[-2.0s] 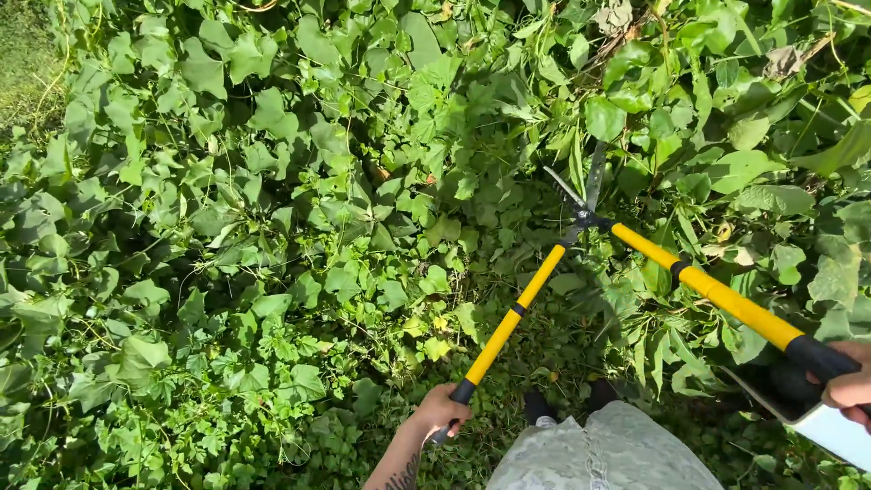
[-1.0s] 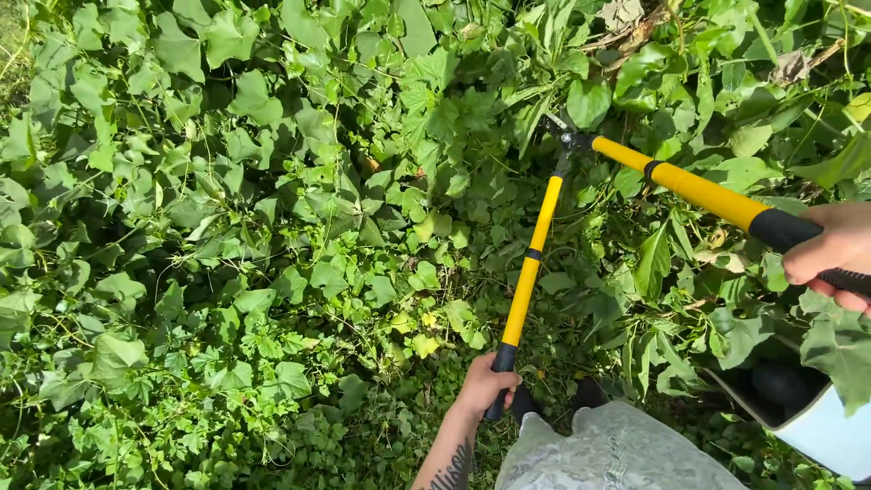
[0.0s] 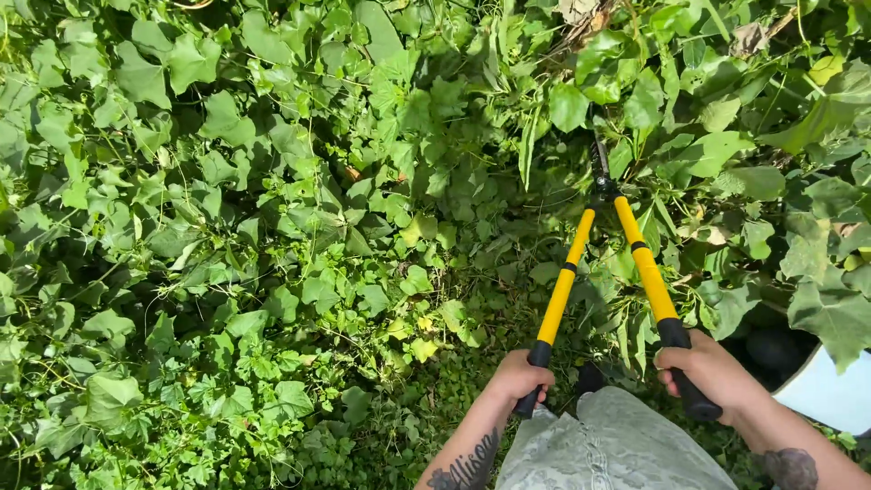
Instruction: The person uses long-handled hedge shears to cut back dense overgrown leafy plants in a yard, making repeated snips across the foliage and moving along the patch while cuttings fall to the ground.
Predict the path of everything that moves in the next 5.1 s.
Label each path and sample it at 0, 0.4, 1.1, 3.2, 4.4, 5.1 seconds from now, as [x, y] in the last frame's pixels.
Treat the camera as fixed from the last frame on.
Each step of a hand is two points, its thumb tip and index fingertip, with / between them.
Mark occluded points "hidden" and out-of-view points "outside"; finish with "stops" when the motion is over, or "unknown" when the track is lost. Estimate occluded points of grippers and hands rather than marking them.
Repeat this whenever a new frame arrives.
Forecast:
yellow-handled hedge shears: [603, 188] [650, 234] [683, 172] [789, 8] [744, 213] [631, 387]
left hand: [552, 381]/[545, 374] [545, 437]/[537, 423] [520, 350]/[515, 338] [642, 282]/[632, 266] [630, 428]/[617, 408] outside
right hand: [658, 359]/[665, 355] [694, 461]/[700, 454] [819, 364]/[811, 363] outside [771, 462]/[777, 445] outside

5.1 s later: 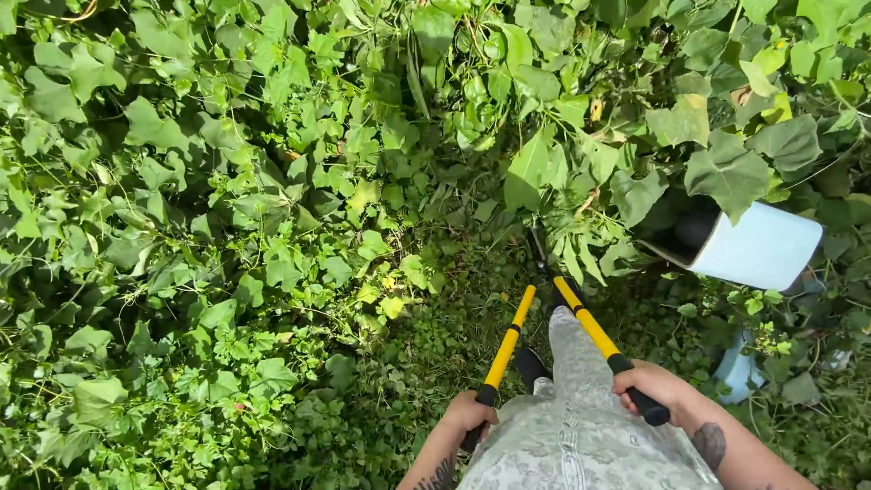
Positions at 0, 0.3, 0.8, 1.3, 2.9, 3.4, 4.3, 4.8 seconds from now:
yellow-handled hedge shears: [543, 269] [553, 230] [572, 182] [560, 302] [520, 175] [540, 60] [463, 94] [494, 172]
left hand: [492, 420]/[485, 413] [413, 355]/[411, 341] [511, 286]/[492, 273] [453, 433]/[455, 411] [398, 358]/[398, 332] [538, 235]/[531, 234] [475, 248]/[464, 249] [460, 345]/[453, 331]
right hand: [618, 387]/[622, 387] [748, 342]/[740, 329] [588, 273]/[592, 280] [679, 425]/[678, 414] [784, 227]/[785, 229] [584, 148]/[591, 157] [537, 186]/[540, 178] [627, 239]/[621, 228]

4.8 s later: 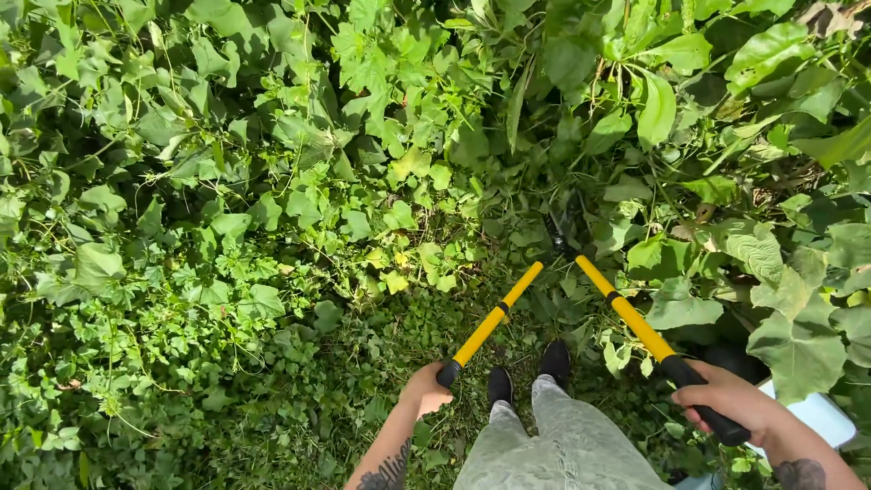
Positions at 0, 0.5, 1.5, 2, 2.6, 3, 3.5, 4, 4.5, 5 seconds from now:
yellow-handled hedge shears: [561, 245] [549, 323] [577, 250] [573, 260] [539, 142] [527, 146] [551, 226] [548, 249] outside [761, 118]
left hand: [449, 401]/[448, 378] [439, 471]/[441, 455] [519, 423]/[513, 402] [509, 439]/[503, 416] [445, 279]/[441, 270] [475, 304]/[468, 293] [488, 384]/[483, 364] [499, 425]/[486, 414] [689, 358]/[666, 311] [516, 382]/[509, 350]
right hand: [673, 395]/[669, 373] [660, 459]/[658, 447] [629, 405]/[631, 393] [639, 430]/[640, 411] [650, 248]/[650, 252] [575, 274]/[580, 265] [590, 359]/[596, 352] [585, 406]/[589, 389] outside [787, 479]/[782, 456]

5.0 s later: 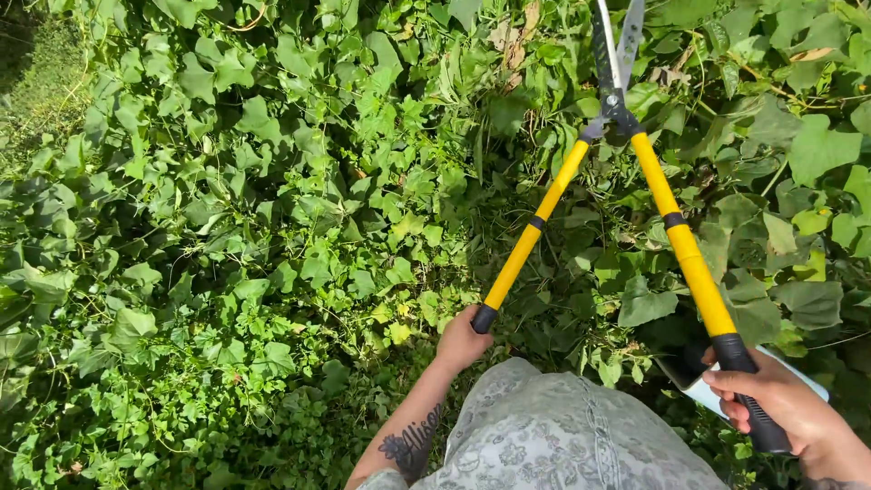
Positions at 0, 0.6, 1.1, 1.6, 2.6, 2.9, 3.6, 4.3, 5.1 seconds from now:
yellow-handled hedge shears: [612, 109] [545, 153] [550, 168] [566, 236] [514, 142] [536, 184] [589, 144] [561, 179] [559, 198]
left hand: [488, 339]/[482, 316] [451, 322]/[450, 307] [513, 365]/[505, 353] [510, 403]/[504, 390] [414, 261]/[407, 258] [477, 342]/[467, 328] [464, 293]/[462, 277] [422, 322]/[420, 300] [495, 355]/[488, 340]
right hand: [707, 374]/[706, 363] [657, 264]/[660, 271] [561, 324]/[574, 330] [585, 368]/[591, 374] [589, 241]/[581, 247] [558, 309]/[564, 312] [701, 272]/[687, 273] [671, 378]/[682, 368] [586, 362]/[599, 358]

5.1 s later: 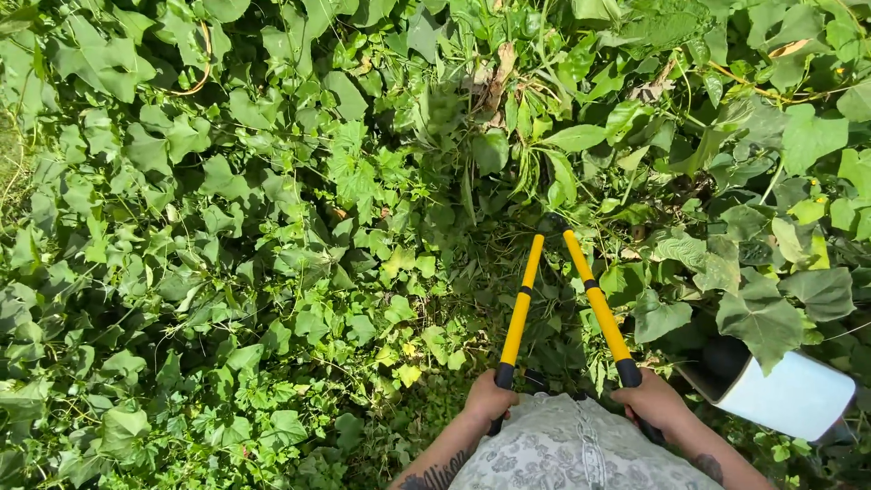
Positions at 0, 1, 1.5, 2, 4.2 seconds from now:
yellow-handled hedge shears: [551, 223] [439, 301] [404, 334] [404, 236] [430, 147]
left hand: [515, 399]/[504, 382] [501, 474]/[488, 463] outside [416, 413]/[412, 398] [479, 331]/[471, 340]
right hand: [612, 394]/[624, 386] [573, 411]/[580, 393] [592, 376]/[585, 358] [556, 273]/[560, 261] unknown

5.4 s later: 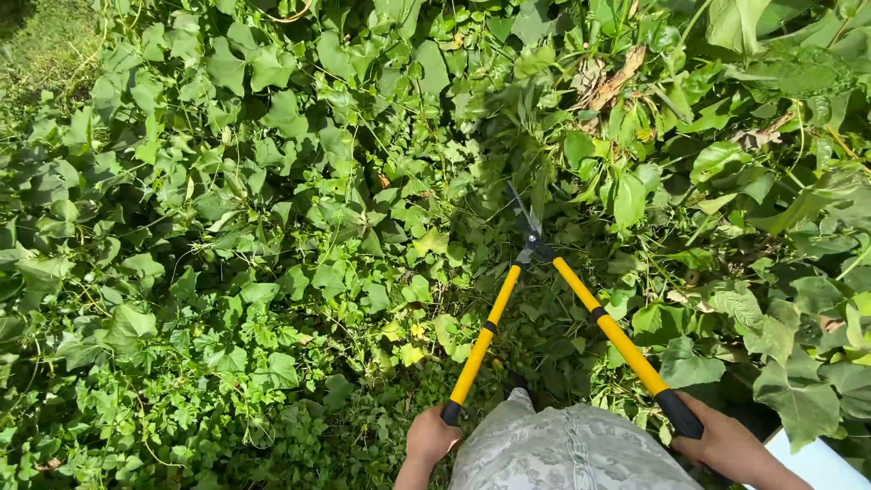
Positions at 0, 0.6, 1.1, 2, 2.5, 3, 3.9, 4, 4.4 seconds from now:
yellow-handled hedge shears: [533, 244] [549, 243] [542, 206] [604, 177] [573, 202] [573, 303] [613, 208] [597, 251] [580, 294]
left hand: [455, 433]/[447, 419] [386, 379]/[379, 366] [365, 241]/[365, 237] [515, 192]/[506, 171] [533, 363]/[515, 344] [502, 445]/[494, 424] [556, 366]/[552, 345] [537, 383]/[535, 364] [538, 418]/[531, 403]
right hand: [673, 445]/[674, 396] [683, 453]/[680, 438] [648, 432]/[649, 429] [668, 368]/[654, 365] [627, 372]/[626, 369] [697, 447]/[695, 449] [670, 350]/[675, 358] [653, 394]/[658, 399] [652, 466]/[652, 465]

